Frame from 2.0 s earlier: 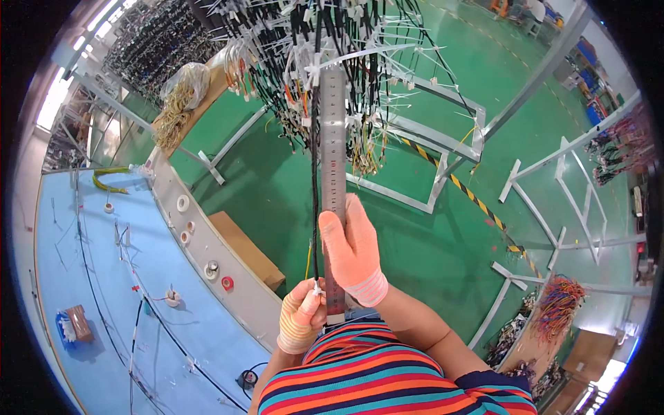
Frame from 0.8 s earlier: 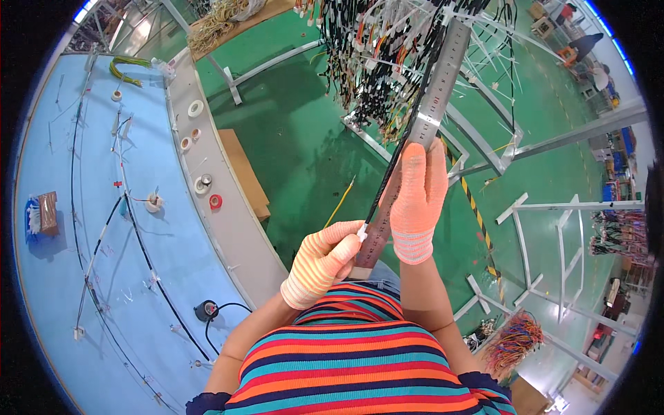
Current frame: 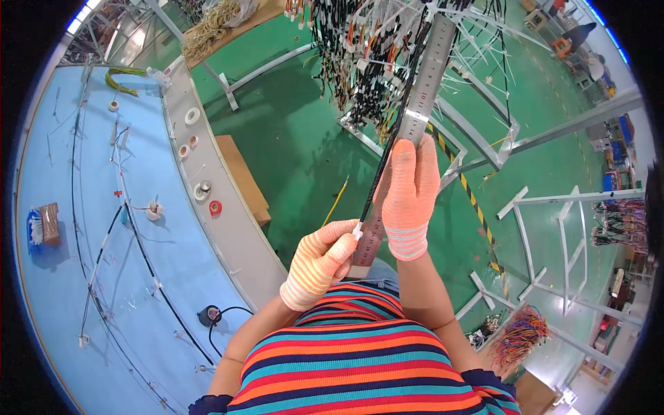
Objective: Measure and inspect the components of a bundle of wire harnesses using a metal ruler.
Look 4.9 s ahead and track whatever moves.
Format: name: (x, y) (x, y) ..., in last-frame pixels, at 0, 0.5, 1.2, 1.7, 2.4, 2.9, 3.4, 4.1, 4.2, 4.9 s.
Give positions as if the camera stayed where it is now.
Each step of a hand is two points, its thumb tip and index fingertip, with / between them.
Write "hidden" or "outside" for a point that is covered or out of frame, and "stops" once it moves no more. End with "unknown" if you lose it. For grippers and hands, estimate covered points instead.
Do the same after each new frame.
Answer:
metal ruler: (411, 133) (410, 131) (409, 131) (409, 130) (412, 131) (430, 156) (368, 111) (341, 100) (338, 101) (349, 132)
black wire harness with yellow-green lead: (375, 187) (373, 186) (373, 186) (372, 185) (373, 176) (333, 182) (327, 186) (293, 204) (291, 206) (282, 240)
left hand: (351, 236)/(362, 224) (350, 235)/(362, 225) (350, 236)/(360, 223) (352, 234)/(363, 222) (347, 225)/(359, 219) (315, 204)/(322, 189) (314, 219)/(314, 206) (287, 241)/(283, 234) (286, 243)/(282, 234) (283, 261)/(283, 250)
right hand: (404, 141)/(396, 153) (403, 142)/(395, 149) (402, 141)/(396, 151) (401, 140)/(395, 149) (404, 140)/(397, 153) (398, 160)/(392, 153) (345, 134)/(344, 141) (322, 120)/(326, 138) (322, 119)/(326, 138) (339, 113)/(338, 129)

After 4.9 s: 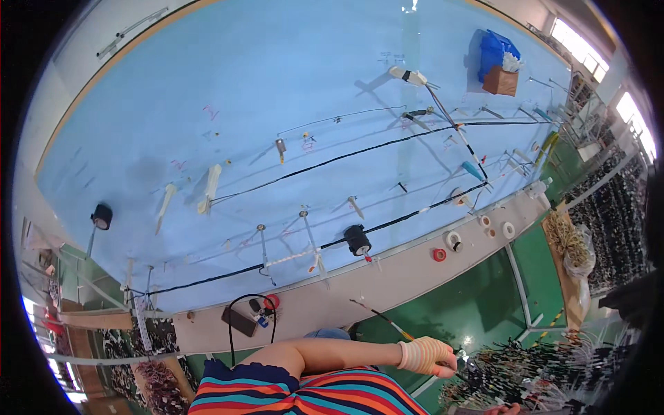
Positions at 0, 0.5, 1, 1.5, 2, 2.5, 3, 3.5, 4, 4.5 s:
metal ruler: (508, 412) outside outside outside (513, 414) (518, 411) outside outside outside outside
black wire harness with yellow-green lead: (463, 378) (464, 392) (463, 383) (484, 387) (474, 372) (478, 371) (476, 386) (478, 386) (467, 408) (469, 410)
left hand: (447, 375)/(449, 371) (442, 378)/(442, 378) (442, 361)/(440, 361) (465, 328)/(456, 343) (442, 292)/(434, 312) (433, 316)/(427, 319) (445, 362)/(443, 361) (447, 365)/(445, 365) (431, 380)/(432, 382) (431, 383)/(432, 384)
right hand: (520, 407)/(511, 405) outside (509, 411)/(501, 409) (511, 408)/(506, 403) (513, 405)/(507, 401) (517, 401)/(511, 398) (508, 410)/(502, 406) outside outside outside

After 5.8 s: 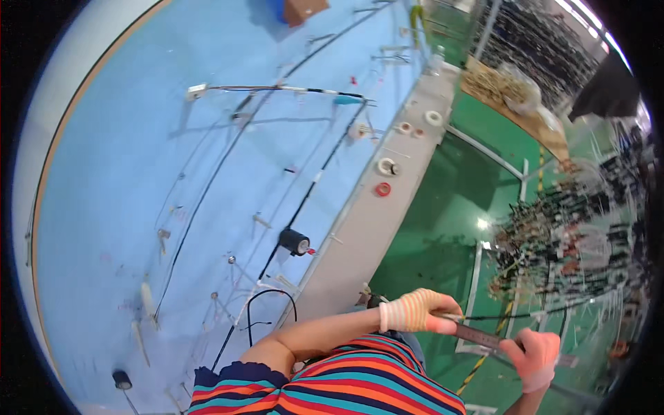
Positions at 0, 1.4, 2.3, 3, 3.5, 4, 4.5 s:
metal ruler: (503, 345) (523, 348) (517, 341) (516, 301) (509, 288) (514, 306) (515, 295)
black wire harness with yellow-green lead: (503, 316) (514, 305) (501, 310) (512, 282) (495, 268) (490, 282) (493, 283)
left hand: (452, 328)/(457, 317) (451, 306)/(455, 304) (445, 308)/(451, 304) (455, 275)/(457, 275) (454, 249)/(454, 253) (429, 266)/(433, 266) (425, 273)/(430, 272)
right hand: (505, 347)/(522, 351) (509, 330)/(495, 331) (491, 329)/(480, 332) (493, 289)/(480, 304) (481, 274)/(475, 281) (475, 284)/(468, 283) (475, 282)/(460, 294)

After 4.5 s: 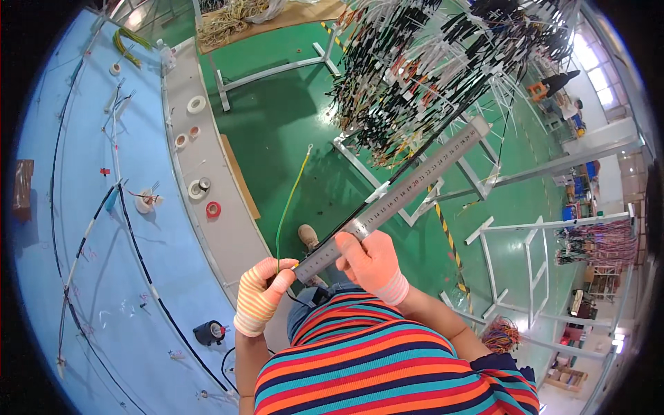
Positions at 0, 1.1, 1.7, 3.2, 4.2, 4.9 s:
metal ruler: (394, 200) (376, 199) (375, 204) (381, 196) (461, 273) (539, 137)
black wire harness with yellow-green lead: (361, 207) (356, 205) (354, 208) (357, 204) (384, 206) hidden
left hand: (291, 274)/(296, 266) (291, 272)/(295, 261) (298, 275)/(300, 262) (294, 277)/(295, 267) (315, 262)/(320, 262) (377, 129)/(357, 83)
right hand: (339, 236)/(339, 257) (336, 229)/(338, 246) (346, 222)/(349, 240) (337, 230)/(335, 242) (396, 267)/(393, 264) (520, 140)/(518, 139)

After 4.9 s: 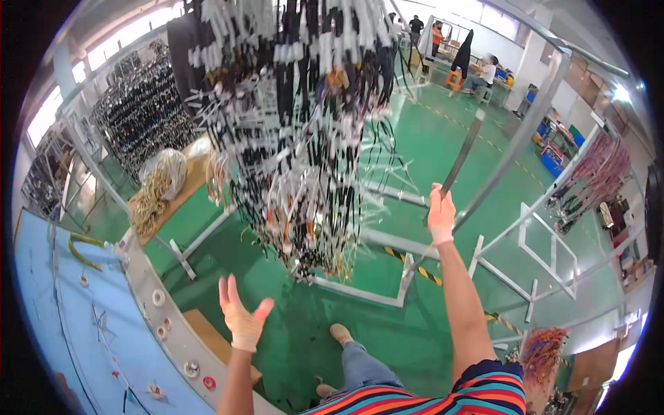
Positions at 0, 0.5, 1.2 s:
metal ruler: (453, 172) (364, 225) (399, 157)
left hand: (271, 303)/(229, 277) (322, 170)/(273, 142) (304, 142)/(286, 122)
right hand: (433, 194)/(432, 192) (349, 243)/(342, 248) (410, 162)/(407, 162)

